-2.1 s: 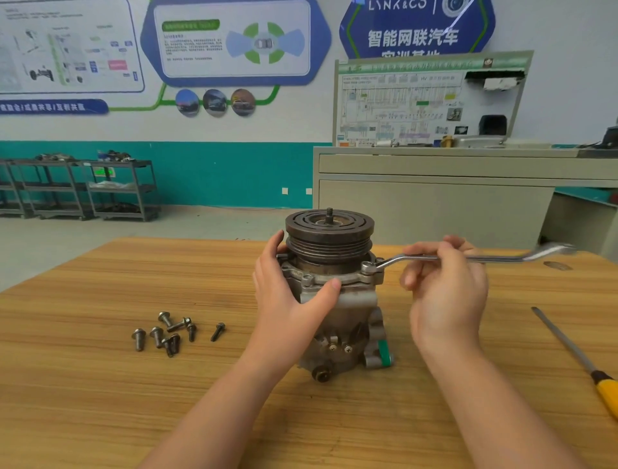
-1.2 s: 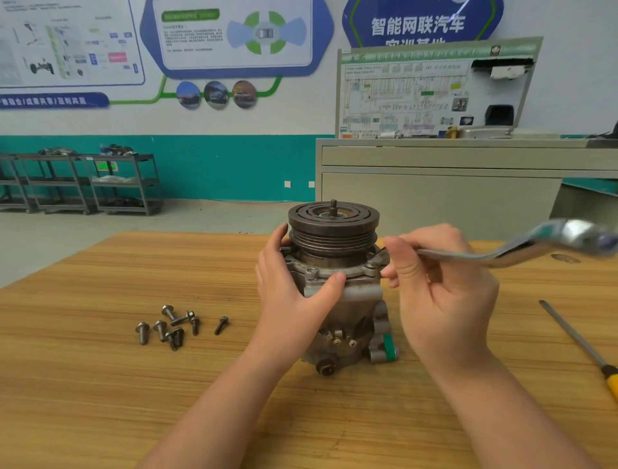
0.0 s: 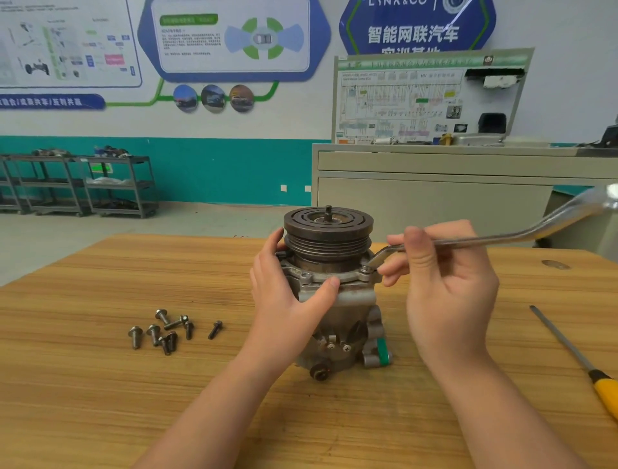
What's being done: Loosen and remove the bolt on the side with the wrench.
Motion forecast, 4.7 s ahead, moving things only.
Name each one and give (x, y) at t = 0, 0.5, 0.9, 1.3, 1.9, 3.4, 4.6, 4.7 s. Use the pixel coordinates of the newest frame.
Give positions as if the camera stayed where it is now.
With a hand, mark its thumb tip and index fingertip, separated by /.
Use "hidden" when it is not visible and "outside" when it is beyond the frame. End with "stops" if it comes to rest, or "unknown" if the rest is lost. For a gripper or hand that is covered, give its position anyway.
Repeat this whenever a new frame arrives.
silver offset ring wrench: (483, 241) (478, 260) (481, 230) (398, 295) (472, 224) (489, 237) (449, 264) (393, 273)
right hand: (419, 224)/(406, 235) (464, 235)/(444, 237) (468, 202)/(455, 218) (351, 260)/(356, 260) (461, 205)/(441, 214) (414, 220)/(414, 233) (373, 238)/(377, 249) (354, 248)/(361, 257)

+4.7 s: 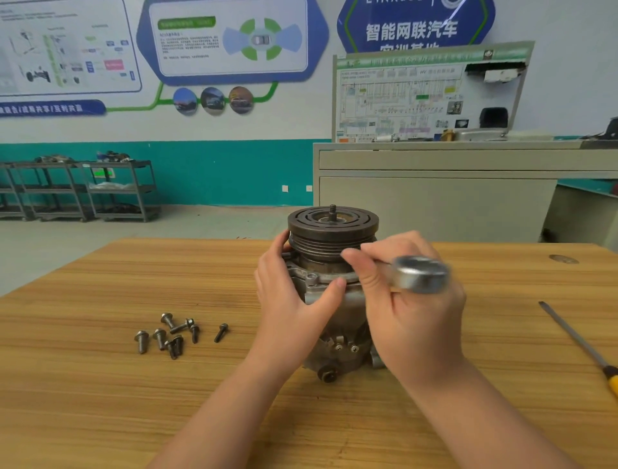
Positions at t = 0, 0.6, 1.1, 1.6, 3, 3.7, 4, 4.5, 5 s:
silver offset ring wrench: (401, 273) (467, 235) (503, 219) (501, 268) (515, 222) (460, 234) (500, 230) (468, 239) (503, 237)
right hand: (361, 247)/(367, 256) (455, 216)/(438, 224) (447, 207)/(438, 216) (469, 237)/(447, 244) (467, 202)/(449, 217) (462, 215)/(445, 221) (441, 212)/(429, 225) (460, 222)/(440, 228) (434, 218)/(416, 235)

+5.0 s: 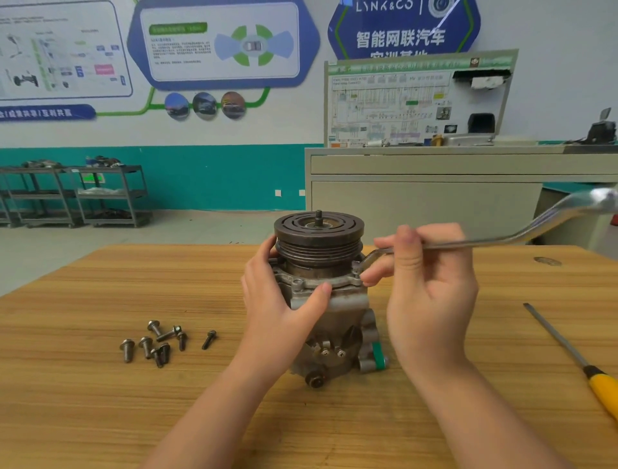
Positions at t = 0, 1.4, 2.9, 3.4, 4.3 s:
silver offset ring wrench: (478, 243) (447, 301) (474, 229) (461, 315) (445, 283)
right hand: (413, 224)/(396, 241) (379, 256)/(362, 261) (454, 209)/(441, 219) (395, 255)/(376, 264) (369, 247)/(362, 248)

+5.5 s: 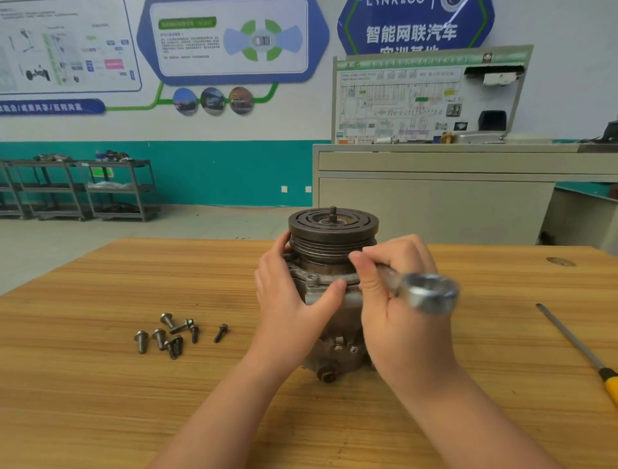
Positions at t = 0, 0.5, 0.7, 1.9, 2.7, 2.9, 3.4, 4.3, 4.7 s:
silver offset ring wrench: (404, 284) (496, 232) (495, 233) (498, 275) (504, 277) (477, 229) (505, 258) (459, 226) (512, 257)
left hand: (351, 287)/(306, 231) (348, 287)/(300, 228) (346, 285)/(299, 227) (346, 286)/(299, 227) (345, 288)/(291, 227) (345, 289)/(293, 227) (344, 288)/(290, 227) (337, 284)/(279, 213) (341, 286)/(275, 210)
right hand: (364, 251)/(367, 260) (475, 209)/(459, 217) (439, 211)/(441, 224) (421, 223)/(437, 260) (412, 246)/(434, 259) (421, 210)/(453, 229) (408, 223)/(429, 259) (431, 195)/(419, 226) (414, 216)/(421, 264)

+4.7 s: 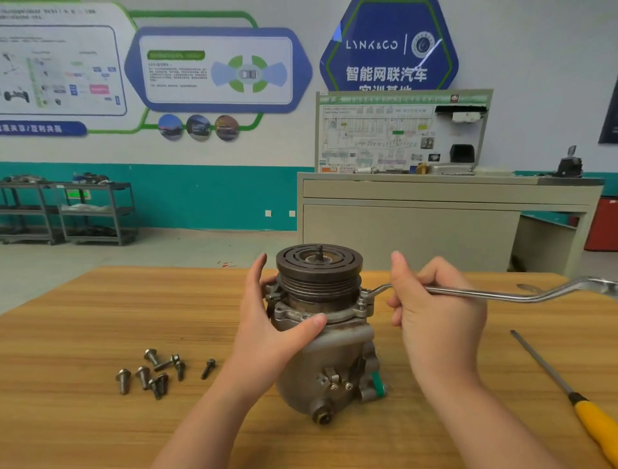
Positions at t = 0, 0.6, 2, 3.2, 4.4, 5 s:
silver offset ring wrench: (483, 295) (480, 354) (475, 275) (420, 277) (440, 279) (446, 365)
left hand: (331, 322)/(268, 247) (333, 324)/(265, 251) (330, 324)/(270, 255) (319, 316)/(276, 251) (313, 310)/(271, 256) (318, 309)/(270, 254)
right hand: (396, 255)/(404, 300) (387, 271)/(394, 320) (427, 244)/(424, 266) (402, 247)/(399, 267) (402, 253)/(416, 268) (375, 277)/(392, 315)

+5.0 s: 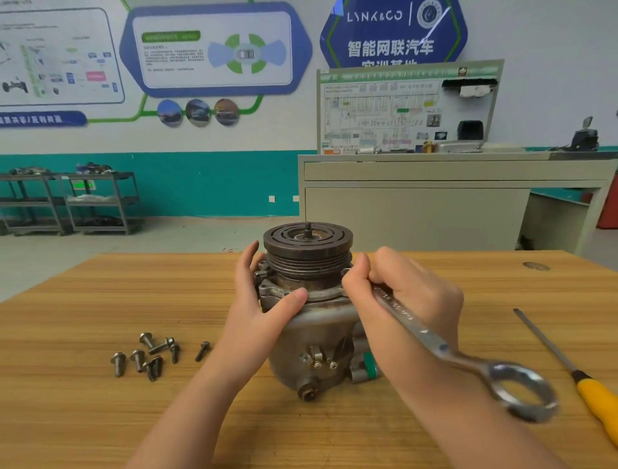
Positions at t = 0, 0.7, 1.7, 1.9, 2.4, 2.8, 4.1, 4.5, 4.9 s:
silver offset ring wrench: (435, 343) (416, 262) (437, 258) (434, 269) (442, 259) (447, 261) (444, 318) (444, 274) (425, 266)
metal AC compressor with pulley: (312, 310) (304, 307) (301, 307) (299, 307) (308, 310) (311, 308) (311, 309) (311, 309) (325, 305)
left hand: (306, 289)/(257, 234) (289, 296)/(262, 236) (300, 301)/(262, 241) (301, 298)/(262, 243) (319, 300)/(272, 247) (318, 296)/(267, 243) (309, 290)/(271, 245) (302, 298)/(261, 242) (305, 294)/(318, 262)
right hand: (361, 253)/(377, 293) (374, 238)/(400, 263) (375, 230)/(405, 261) (370, 236)/(392, 278) (375, 238)/(401, 268) (392, 237)/(411, 271) (362, 251)/(372, 286) (374, 244)/(391, 278) (369, 249)/(393, 270)

